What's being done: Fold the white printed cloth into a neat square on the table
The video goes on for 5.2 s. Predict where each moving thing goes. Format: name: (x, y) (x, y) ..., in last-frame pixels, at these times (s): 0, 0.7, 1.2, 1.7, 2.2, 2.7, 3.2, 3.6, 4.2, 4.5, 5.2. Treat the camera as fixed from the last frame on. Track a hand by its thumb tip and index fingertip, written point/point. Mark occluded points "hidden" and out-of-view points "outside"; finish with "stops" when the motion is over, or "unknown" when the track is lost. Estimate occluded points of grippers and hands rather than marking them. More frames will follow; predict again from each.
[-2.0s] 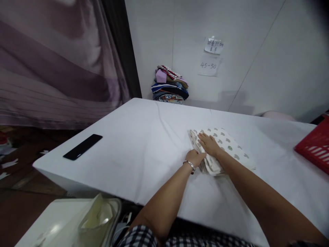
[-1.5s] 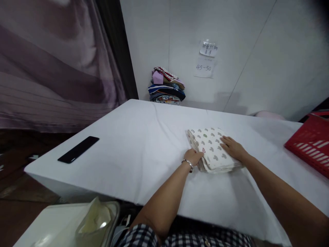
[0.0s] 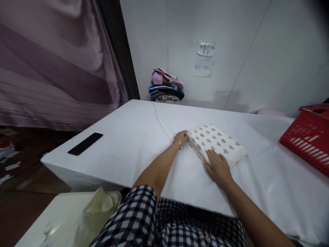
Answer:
left hand: (187, 136)/(189, 132) (186, 136)/(188, 130) (194, 150)/(202, 143) (221, 175)/(223, 165) (217, 170)/(222, 166) stops
right hand: (207, 163)/(205, 151) (209, 164)/(203, 154) (214, 171)/(210, 160) (242, 151)/(242, 144) (242, 151)/(239, 148) (246, 150)/(243, 147) (245, 151)/(241, 147) (244, 149)/(240, 146) (248, 151)/(244, 150) (246, 154)/(243, 150) (244, 152)/(241, 148)

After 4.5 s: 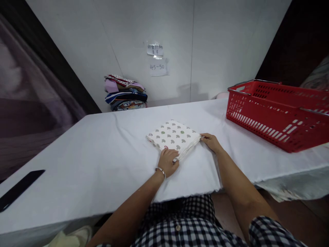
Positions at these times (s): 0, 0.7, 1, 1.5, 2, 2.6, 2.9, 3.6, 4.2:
left hand: (177, 161)/(180, 156) (177, 161)/(180, 156) (177, 160)/(180, 156) (183, 155)/(180, 154) (187, 148)/(184, 148) (186, 148)/(185, 150) (189, 149)/(185, 149) (189, 147)/(185, 148) (186, 147)/(185, 148)

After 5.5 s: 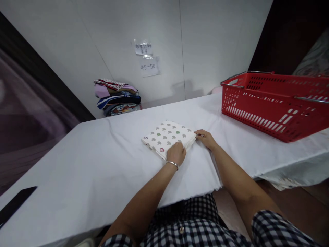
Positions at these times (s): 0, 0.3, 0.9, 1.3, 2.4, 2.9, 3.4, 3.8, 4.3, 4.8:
left hand: (184, 148)/(182, 149) (184, 149)/(182, 149) (183, 151)/(183, 150) (184, 159)/(185, 156) (174, 160)/(174, 156) (149, 157)/(152, 151) (146, 155)/(150, 151) (147, 156)/(149, 152) (152, 160)/(156, 153) (147, 152)/(151, 152)
right hand: (196, 136)/(194, 133) (196, 135)/(194, 133) (197, 135)/(194, 134) (191, 139)/(187, 134) (191, 152)/(184, 151) (187, 160)/(180, 154) (187, 160)/(180, 154) (173, 161)/(166, 154) (157, 152)/(157, 143) (182, 137)/(186, 130)

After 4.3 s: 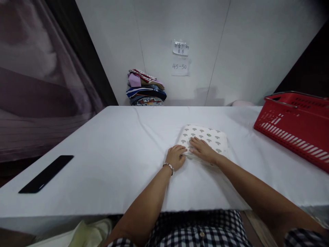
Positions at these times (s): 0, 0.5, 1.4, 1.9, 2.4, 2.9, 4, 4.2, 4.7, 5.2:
white printed cloth: (204, 143) (204, 145) (208, 148) (208, 147) (207, 147) (209, 147) (209, 156) (211, 152) (206, 151) (204, 150)
left hand: (185, 157)/(189, 151) (181, 148)/(184, 148) (182, 147)/(182, 146) (187, 129)/(186, 134) (188, 128)/(185, 134) (197, 142)/(194, 136) (182, 149)/(178, 145) (185, 142)/(182, 140) (191, 159)/(184, 156) (189, 148)/(184, 146)
right hand: (192, 150)/(189, 142) (215, 141)/(218, 135) (195, 169)/(191, 158) (194, 173)/(186, 165) (194, 173)/(186, 166) (193, 173)/(185, 165) (216, 155)/(214, 146) (198, 179)/(196, 164) (230, 171)/(217, 163) (220, 159)/(218, 151)

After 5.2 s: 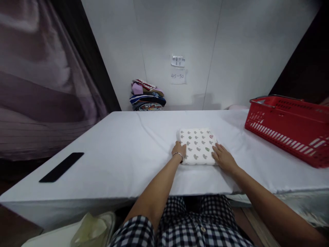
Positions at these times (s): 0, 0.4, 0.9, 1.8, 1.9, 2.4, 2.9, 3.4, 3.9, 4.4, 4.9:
white printed cloth: (198, 146) (201, 146) (201, 147) (201, 148) (201, 149) (201, 148) (200, 146) (201, 146) (202, 146) (208, 145) (207, 143)
left hand: (185, 145)/(181, 144) (185, 136)/(178, 136) (184, 134)/(179, 135) (183, 132)/(180, 134) (183, 132)/(180, 134) (183, 133)/(180, 134) (184, 132)/(180, 134) (186, 148)/(180, 144) (186, 146)/(180, 143) (190, 151)/(188, 150) (184, 143)/(182, 144)
right hand: (213, 154)/(211, 148) (215, 141)/(215, 140) (210, 135)/(213, 140) (209, 129)/(210, 133) (209, 129)/(209, 133) (208, 129)/(209, 132) (204, 143)/(205, 138) (195, 150)/(195, 143) (195, 165)/(191, 152) (230, 156)/(222, 152) (216, 163)/(213, 153)

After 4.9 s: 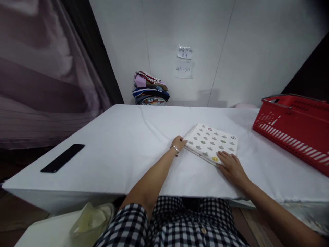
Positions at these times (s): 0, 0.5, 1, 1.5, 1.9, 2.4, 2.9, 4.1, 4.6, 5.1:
white printed cloth: (211, 143) (211, 143) (210, 144) (211, 143) (211, 143) (210, 143) (211, 143) (203, 145) stops
left hand: (186, 141)/(184, 142) (188, 138)/(184, 139) (187, 139)/(184, 141) (192, 136)/(187, 136) (193, 135)/(188, 135) (191, 133)/(186, 135) (190, 132)/(187, 135) (186, 133)/(181, 136) (184, 132)/(181, 135) (183, 130)/(180, 133)
right hand: (219, 165)/(216, 154) (218, 165)/(215, 155) (219, 165)/(215, 156) (219, 165)/(215, 156) (218, 165)/(215, 156) (218, 166)/(214, 155) (218, 166)/(214, 155) (211, 155)/(209, 147) stops

